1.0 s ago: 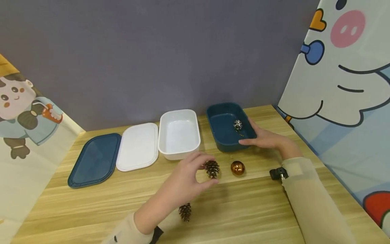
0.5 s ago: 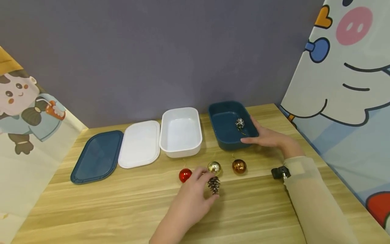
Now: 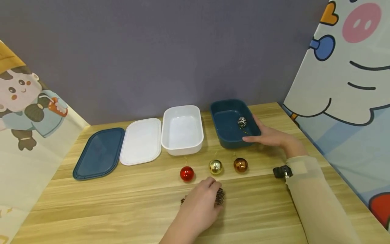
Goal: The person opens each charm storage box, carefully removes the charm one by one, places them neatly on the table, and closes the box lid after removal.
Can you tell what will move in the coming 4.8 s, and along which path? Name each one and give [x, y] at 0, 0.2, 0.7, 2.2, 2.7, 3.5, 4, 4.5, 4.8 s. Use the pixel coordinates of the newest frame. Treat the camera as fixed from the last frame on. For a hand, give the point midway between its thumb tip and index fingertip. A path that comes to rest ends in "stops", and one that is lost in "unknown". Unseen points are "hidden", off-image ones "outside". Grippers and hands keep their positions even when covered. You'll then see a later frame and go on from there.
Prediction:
pine cone ornament: [242, 122] [242, 122] [242, 122] [242, 122] [244, 121] [244, 125] [239, 117] [237, 118] [236, 116]
left hand: [223, 199] [222, 203] [224, 200] [247, 116] [246, 120] [246, 125] [246, 119] [243, 120] [241, 118]

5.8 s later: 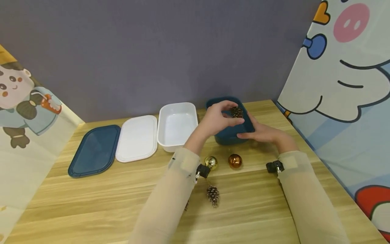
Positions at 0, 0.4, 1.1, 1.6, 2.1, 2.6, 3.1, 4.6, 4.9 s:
pine cone ornament: [236, 113] [228, 124] [231, 150] [234, 174] [241, 186] [242, 188] [243, 189] [238, 190] [238, 190]
left hand: [243, 112] [235, 123] [238, 153] [240, 176] [247, 186] [248, 188] [249, 188] [234, 175] [215, 159]

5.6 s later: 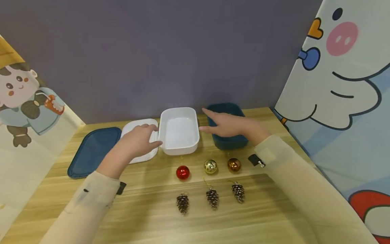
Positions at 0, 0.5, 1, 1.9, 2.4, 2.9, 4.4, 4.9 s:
white box lid: [140, 140] [140, 140] [140, 140] [138, 160] [137, 162] [135, 161] [150, 134] [167, 111]
left hand: [160, 137] [134, 158] [135, 174] [133, 195] [121, 167] [118, 163] [128, 137] [143, 121]
right hand: [203, 118] [155, 156] [149, 175] [156, 172] [154, 170] [149, 162] [175, 123] [192, 112]

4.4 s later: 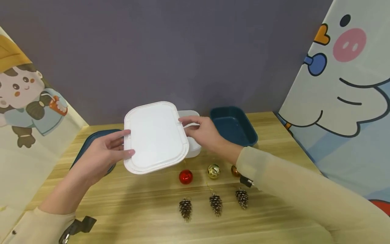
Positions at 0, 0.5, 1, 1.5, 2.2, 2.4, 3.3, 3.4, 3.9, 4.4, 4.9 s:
white box lid: [155, 137] [173, 114] [178, 107] [179, 116] [181, 128] [182, 129] [182, 132] stops
left hand: [134, 140] [148, 124] [160, 121] [160, 110] [165, 127] [166, 130] [165, 134] stops
right hand: [181, 126] [198, 116] [204, 107] [200, 111] [200, 127] [201, 128] [201, 131] stops

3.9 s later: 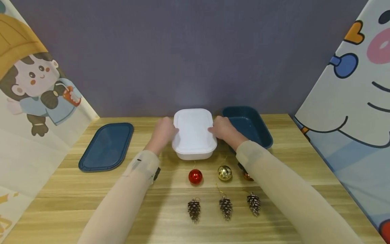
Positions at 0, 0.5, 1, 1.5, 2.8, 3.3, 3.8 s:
left hand: [176, 132] [177, 132] [176, 133] [176, 132] [113, 136] unknown
right hand: [213, 132] [213, 132] [212, 133] [212, 133] [163, 137] [137, 160] [132, 171]

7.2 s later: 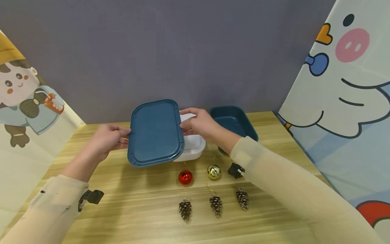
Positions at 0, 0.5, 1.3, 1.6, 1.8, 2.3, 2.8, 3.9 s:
dark blue box lid: [155, 133] [179, 129] [215, 109] [222, 102] [228, 110] [236, 117] [235, 124] [234, 127]
left hand: [130, 132] [152, 122] [189, 118] [201, 114] [208, 111] [215, 116] [219, 125] [221, 135]
right hand: [181, 119] [206, 117] [239, 111] [250, 102] [253, 102] [257, 109] [254, 120] [254, 124]

